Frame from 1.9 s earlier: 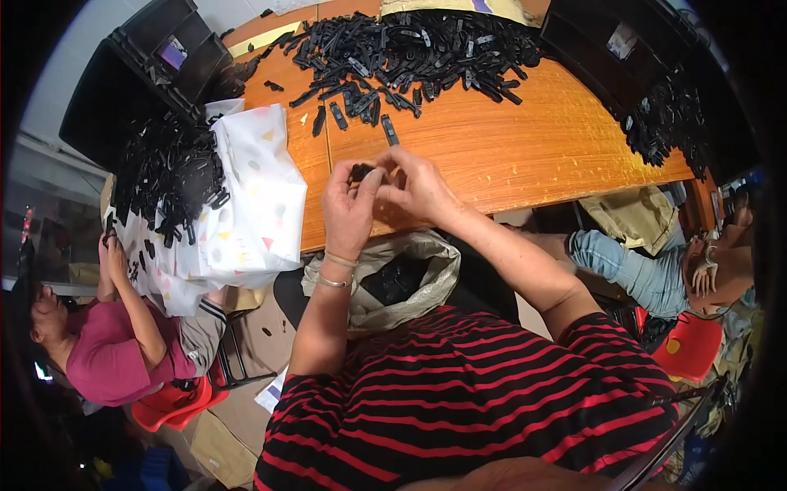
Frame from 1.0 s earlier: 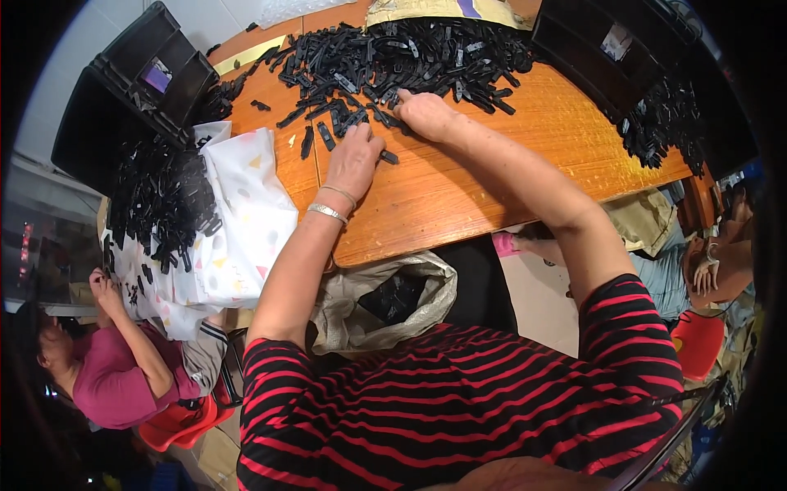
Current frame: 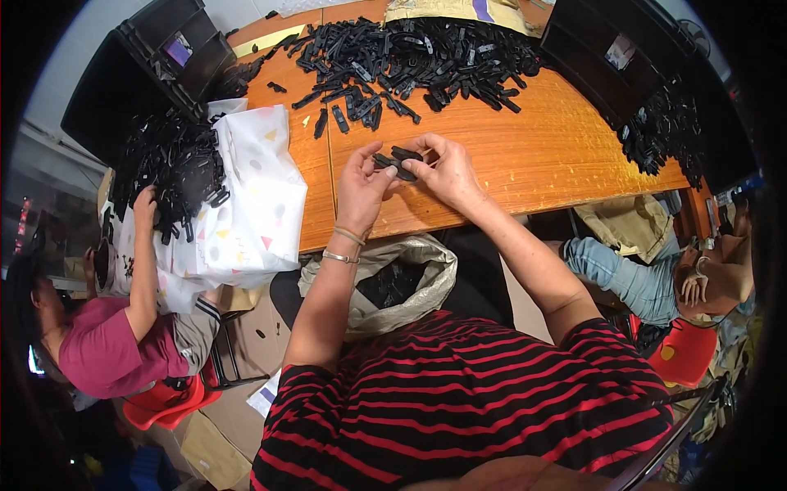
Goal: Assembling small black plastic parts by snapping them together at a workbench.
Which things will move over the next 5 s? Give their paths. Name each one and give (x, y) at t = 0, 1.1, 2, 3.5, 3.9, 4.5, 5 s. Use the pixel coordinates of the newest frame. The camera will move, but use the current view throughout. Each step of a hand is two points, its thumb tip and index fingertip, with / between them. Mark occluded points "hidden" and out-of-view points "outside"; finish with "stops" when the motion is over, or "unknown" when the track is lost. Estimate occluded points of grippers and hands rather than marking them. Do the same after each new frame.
black plastic strip: (393, 167) (386, 164) (378, 217) hidden hidden hidden hidden
black plastic clip piece: (407, 155) (396, 164) (384, 219) hidden hidden hidden hidden
black plastic strip: hidden hidden hidden (392, 154) (373, 158) (374, 161) (376, 164)
black plastic clip piece: hidden hidden hidden (400, 145) (403, 148) (392, 157) (390, 163)
left hand: (394, 168)/(386, 146) (402, 171)/(386, 145) (381, 209)/(381, 201) (390, 152)/(391, 142) (387, 164)/(383, 148) (385, 165)/(379, 140) (387, 168)/(376, 140)
right hand: (405, 164)/(409, 151) (405, 174)/(411, 160) (386, 228)/(396, 212) (411, 149)/(403, 133) (409, 155)/(408, 141) (397, 164)/(389, 147) (387, 177)/(393, 153)

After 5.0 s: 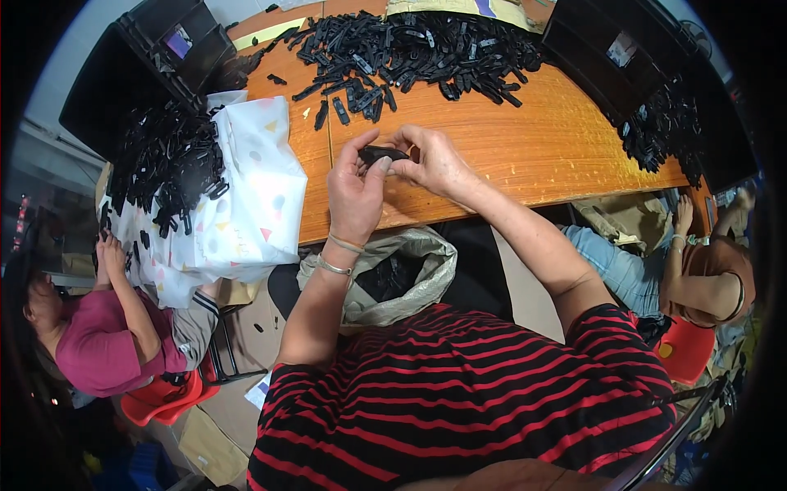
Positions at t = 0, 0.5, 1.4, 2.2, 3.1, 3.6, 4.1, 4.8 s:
black plastic strip: (378, 156) (379, 215) hidden hidden hidden hidden hidden hidden
black plastic clip piece: (391, 155) (390, 214) hidden hidden hidden hidden hidden hidden
black plastic strip: (341, 110) (341, 110) (374, 136) (384, 154) (378, 155) (374, 154) (372, 159) hidden
black plastic clip piece: hidden hidden (441, 88) (420, 130) (402, 136) (392, 153) (387, 157) hidden
left hand: (388, 160)/(378, 132) (385, 214)/(387, 206) (370, 145)/(370, 131) (377, 160)/(372, 152) (378, 157)/(373, 144) (381, 160)/(376, 141) (384, 165)/(377, 145) (350, 155)/(345, 146)
right hand: (388, 169)/(394, 145) (391, 233)/(395, 211) (444, 93)/(446, 89) (422, 127)/(415, 118) (402, 147)/(406, 133) (393, 160)/(390, 143) (386, 169)/(389, 151) (394, 255)/(395, 232)

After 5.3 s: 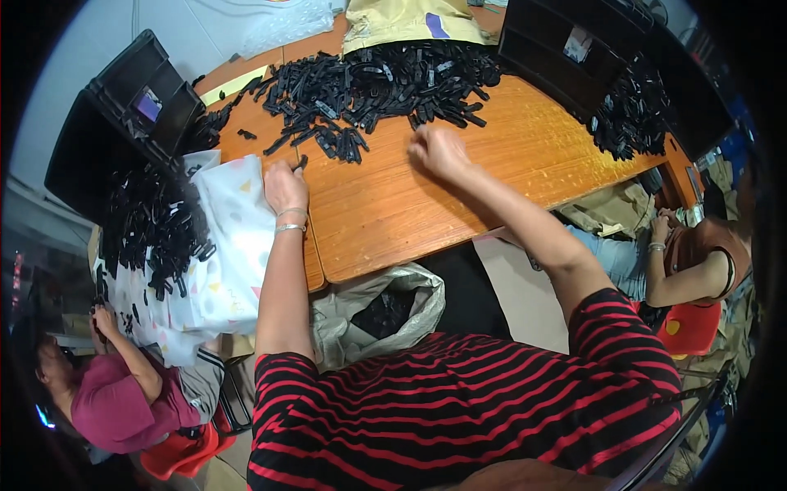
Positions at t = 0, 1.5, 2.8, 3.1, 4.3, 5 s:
black plastic strip: (301, 164) (347, 196) (356, 207) (384, 267) hidden hidden
black plastic clip piece: hidden (367, 182) (370, 199) (391, 263) hidden hidden
black plastic strip: hidden hidden hidden hidden (361, 180) (360, 203)
black plastic clip piece: hidden hidden hidden hidden (372, 123) (401, 187)
left hand: (298, 170)/(291, 170) (352, 200)/(349, 187) (354, 211)/(348, 194) (358, 241)/(356, 229) (351, 186)/(349, 178) (349, 203)/(345, 201)
right hand: (407, 150)/(413, 142) (379, 184)/(374, 171) (362, 220)/(366, 200) (382, 283)/(379, 265) (378, 128)/(376, 124) (404, 197)/(402, 183)

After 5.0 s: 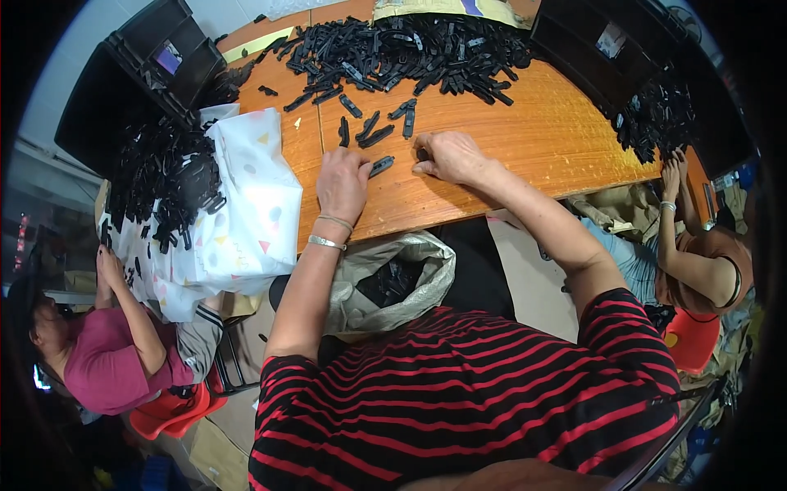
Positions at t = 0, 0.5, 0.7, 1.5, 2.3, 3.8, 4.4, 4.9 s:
black plastic clip piece: (423, 155) (414, 136) (398, 154) (392, 155) (383, 171) hidden hidden hidden
black plastic strip: (376, 136) (376, 136) (376, 136) (376, 136) (376, 136) (382, 150) (396, 158) (386, 160)
black plastic clip piece: hidden hidden hidden hidden hidden (442, 83) (440, 123) (433, 140)
left hand: (369, 165)/(365, 162) (384, 156)/(381, 151) (380, 152)/(379, 145) (379, 159)/(380, 145) (387, 171)/(381, 155) (381, 156)/(372, 151) (393, 160)/(381, 155) (390, 158)/(386, 152)
right hand: (425, 165)/(424, 152) (415, 141)/(414, 128) (400, 161)/(398, 150) (395, 164)/(396, 149) (386, 186)/(393, 163) (447, 86)/(449, 82) (446, 123)/(445, 115) (434, 148)/(434, 134)

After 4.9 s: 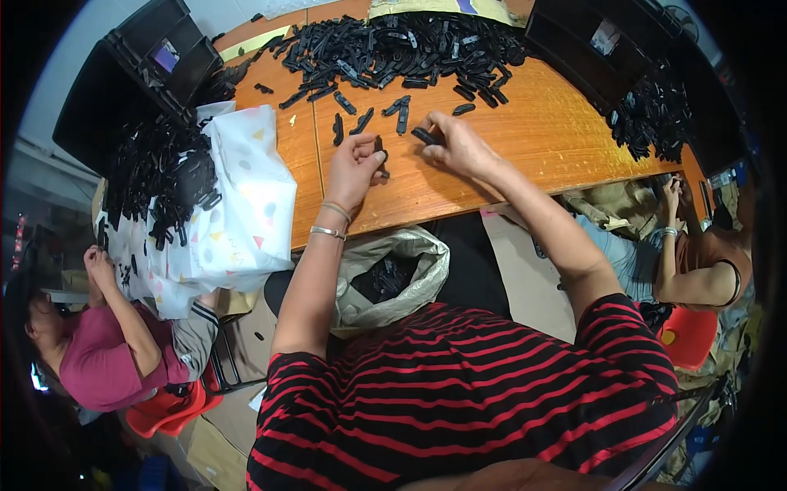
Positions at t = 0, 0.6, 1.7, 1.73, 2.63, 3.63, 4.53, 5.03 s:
black plastic strip: (380, 157) (371, 155) (381, 215) (379, 220) hidden hidden hidden hidden
black plastic clip piece: (427, 136) (390, 156) (387, 215) (386, 221) hidden hidden hidden hidden
black plastic strip: (362, 120) (362, 120) (362, 120) (362, 120) (373, 137) (365, 139) hidden hidden
black plastic clip piece: (464, 109) (464, 109) (464, 109) (464, 109) (456, 116) (364, 138) hidden hidden
left hand: (384, 154)/(380, 149) (379, 159)/(375, 143) (370, 194)/(370, 190) (370, 191)/(371, 187) (363, 130)/(359, 127) (377, 144)/(371, 129) (378, 167)/(375, 158) (335, 129)/(326, 121)
right hand: (427, 145)/(427, 131) (396, 166)/(393, 148) (378, 230)/(392, 216) (380, 239)/(391, 223) (459, 122)/(463, 111) (388, 149)/(390, 134) (378, 181)/(390, 167) (400, 213)/(403, 197)

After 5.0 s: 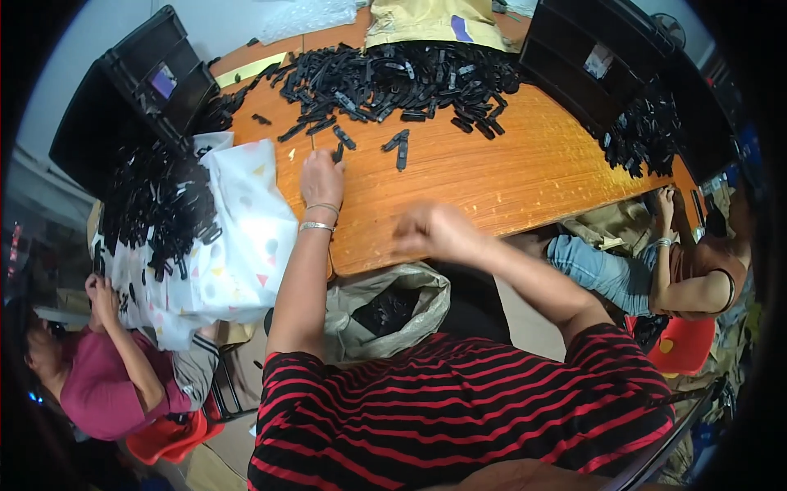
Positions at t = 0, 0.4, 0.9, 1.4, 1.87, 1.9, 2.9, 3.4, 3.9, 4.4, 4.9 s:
black plastic strip: (338, 152) (363, 172) (362, 163) (371, 161) (366, 168) (366, 168) hidden hidden hidden hidden hidden
black plastic clip piece: (413, 117) (416, 114) (419, 132) (386, 161) (383, 170) (383, 170) hidden hidden hidden hidden hidden
black plastic strip: (393, 141) (393, 141) (393, 141) (393, 141) (393, 141) (393, 141) (393, 141) (400, 139) (382, 147) (390, 168) (379, 159)
black plastic clip piece: hidden hidden hidden (420, 132) (420, 132) (420, 132) (420, 132) (414, 125) (402, 122) (399, 155) (396, 159)
left hand: (338, 160)/(328, 151) (347, 173)/(343, 173) (362, 171)/(356, 158) (380, 166)/(373, 148) (382, 175)/(372, 155) (383, 176)/(372, 156) (374, 163)/(370, 159) (395, 144)/(391, 137) (396, 157)/(386, 149) (391, 165)/(386, 155) (390, 166)/(384, 148)
right hand: (404, 247)/(406, 230) (413, 114)/(413, 104) (422, 132)/(426, 123) (391, 162)/(390, 152) (385, 178)/(387, 167) (385, 178)/(388, 167) (389, 288)/(388, 264) (409, 126)/(416, 118) (405, 130)/(411, 124) (399, 161)/(401, 147) (398, 167)/(401, 154)

